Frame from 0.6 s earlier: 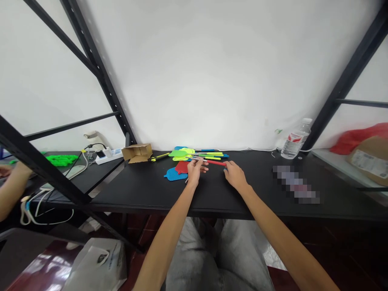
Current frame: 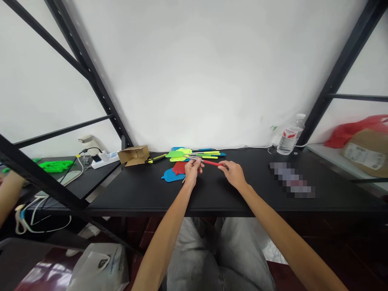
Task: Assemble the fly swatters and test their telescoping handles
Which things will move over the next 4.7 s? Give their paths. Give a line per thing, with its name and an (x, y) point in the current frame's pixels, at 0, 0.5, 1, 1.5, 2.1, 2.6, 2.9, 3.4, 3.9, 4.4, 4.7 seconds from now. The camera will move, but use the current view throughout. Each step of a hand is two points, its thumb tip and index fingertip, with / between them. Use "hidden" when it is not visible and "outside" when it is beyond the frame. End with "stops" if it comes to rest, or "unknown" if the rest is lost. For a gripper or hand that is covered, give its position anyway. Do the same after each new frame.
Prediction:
red swatter handle: (213, 163) (214, 164) (212, 165) (215, 170) (215, 170) (214, 171) (214, 171) (214, 171) stops
telescoping metal rod: (195, 160) (197, 159) (196, 160) (204, 164) stops
red swatter head: (179, 167) (179, 167) (179, 167) (189, 165) (189, 166) (186, 158) (182, 148) (179, 156) stops
left hand: (201, 158)/(202, 160) (202, 159)/(203, 159) (199, 157)/(201, 160) (198, 167)/(193, 162) (193, 173)/(186, 174) (181, 161)/(182, 163) (183, 156)/(181, 156) (189, 158)/(187, 158) stops
right hand: (219, 166)/(219, 165) (221, 164)/(219, 172) (218, 167)/(218, 168) (212, 171)/(212, 171) (213, 171)/(213, 171) (213, 171)/(212, 171) (212, 171)/(212, 171) (212, 171)/(212, 172) (212, 172)/(212, 172) (215, 171)/(215, 166) (216, 171)/(217, 169)

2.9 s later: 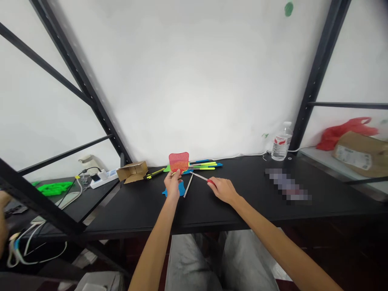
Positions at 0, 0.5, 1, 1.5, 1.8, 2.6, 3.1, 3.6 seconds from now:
red swatter head: (179, 162) (176, 170) (176, 170) (174, 171) (173, 171) (175, 169) (178, 169) (179, 169)
left hand: (180, 170)/(178, 170) (186, 172)/(184, 171) (186, 172)/(186, 171) (186, 173)/(185, 172) (186, 173)/(185, 173) (187, 173)/(187, 173) (191, 175)/(191, 173) (192, 174)/(193, 172)
right hand: (209, 183)/(210, 183) (209, 183)/(209, 184) (209, 184)/(209, 184) (212, 183)/(211, 178) (213, 182)/(214, 180) (211, 183)/(213, 183) (215, 179)/(213, 184) (216, 178)/(214, 185)

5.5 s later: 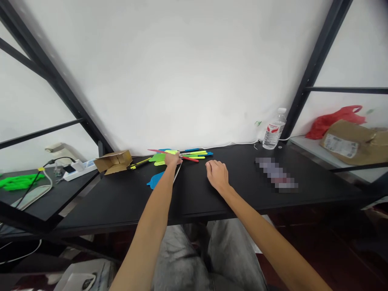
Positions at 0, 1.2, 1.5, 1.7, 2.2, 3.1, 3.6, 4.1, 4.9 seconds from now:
telescoping metal rod: (179, 157) (176, 166) stops
red swatter head: (159, 151) (147, 172) stops
telescoping metal rod: (177, 173) (190, 171) (186, 167) (188, 168) (189, 168) (193, 170) stops
blue swatter head: (156, 181) (156, 181) (156, 181) (156, 181) (156, 181) (156, 181) (156, 181) (153, 185) (170, 200)
left hand: (180, 152)/(178, 155) (186, 166)/(186, 169) (178, 166)/(179, 167) (179, 166)/(179, 168) (181, 166)/(182, 167) (188, 170)/(190, 170) (188, 172)/(191, 172) (181, 178)/(179, 171) (165, 204)/(170, 201)
right hand: (209, 163)/(207, 167) (210, 171)/(211, 170) (211, 171)/(210, 169) (210, 173)/(209, 171) (210, 173)/(208, 172) (210, 173)/(208, 172) (210, 173)/(208, 174) (206, 174)/(206, 174) (207, 173)/(206, 173)

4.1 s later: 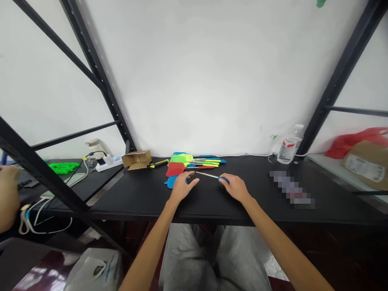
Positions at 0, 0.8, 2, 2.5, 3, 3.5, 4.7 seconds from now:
blue swatter head: (171, 183) (186, 197) (186, 168) stops
left hand: (198, 180)/(195, 172) (184, 200)/(188, 198) (185, 169)/(178, 164) (184, 169)/(178, 164) (185, 169)/(178, 164) (186, 169)/(178, 163) (186, 172)/(180, 164)

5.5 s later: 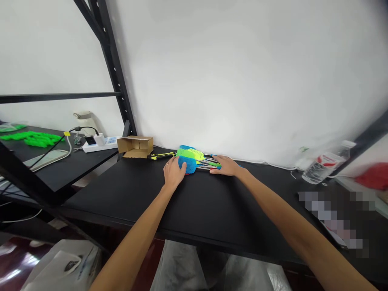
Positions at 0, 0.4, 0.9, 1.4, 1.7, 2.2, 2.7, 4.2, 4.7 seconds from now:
red swatter handle: hidden hidden (214, 176) (206, 185) (200, 191) (187, 206) hidden hidden (175, 198)
telescoping metal rod: (203, 168) (202, 167) (203, 172) (195, 188) (191, 188) (182, 189) (178, 186) (176, 180) (175, 181)
red swatter head: (176, 160) (174, 158) (170, 166) (164, 175) (166, 173) (166, 174) (162, 173) (168, 165) (166, 166)
telescoping metal rod: (204, 167) (202, 165) (203, 170) (196, 186) (192, 187) (185, 189) (180, 186) (179, 180) (178, 181)
blue swatter head: (187, 165) (188, 163) (189, 164) (178, 169) (178, 169) (177, 172) (173, 170) (178, 166) (177, 166)
bunch of green, yellow and blue fly swatters: (199, 158) (198, 157) (201, 163) (202, 177) (199, 175) (201, 185) (195, 185) stops
left hand: (184, 163)/(180, 156) (189, 166)/(183, 157) (190, 167)/(185, 159) (193, 176)/(190, 168) (197, 187)/(195, 178) (227, 261)/(215, 204) (214, 234)/(206, 198) (198, 214)/(198, 192) (216, 230)/(213, 199)
right hand: (210, 172)/(213, 156) (208, 170)/(209, 156) (209, 177)/(212, 163) (195, 193)/(210, 177) (195, 201)/(204, 184) (213, 198)/(208, 186) (210, 196)/(207, 188) (200, 199)/(200, 186) (215, 203)/(211, 190)

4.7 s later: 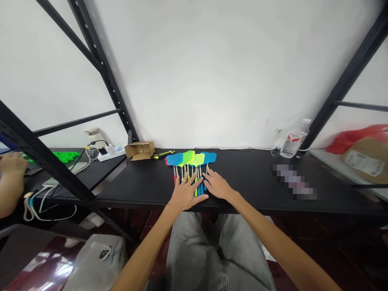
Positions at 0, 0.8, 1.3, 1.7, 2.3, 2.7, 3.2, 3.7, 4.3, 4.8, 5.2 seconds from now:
red swatter handle: (176, 181) (168, 183) stops
blue telescoping fly swatter: (207, 168) (205, 167) (217, 165) (229, 164) (224, 165) (226, 163) (229, 160) (230, 160) (231, 161) stops
left hand: (206, 197)/(203, 178) (200, 189)/(199, 174) (197, 184)/(195, 170) (220, 170)/(219, 165) (218, 171)/(216, 169) (212, 169)/(211, 171) (210, 169)/(210, 168) (215, 170)/(214, 168) (213, 169)/(213, 166) stops
right hand: (205, 180)/(203, 173) (203, 177)/(202, 176) (216, 170)/(215, 170) (224, 160)/(220, 165) (224, 163)/(222, 164) (227, 159)/(227, 162) (232, 156)/(228, 159) (222, 161)/(218, 165) (224, 159)/(220, 163) (228, 157)/(224, 161) (223, 160)/(219, 163)

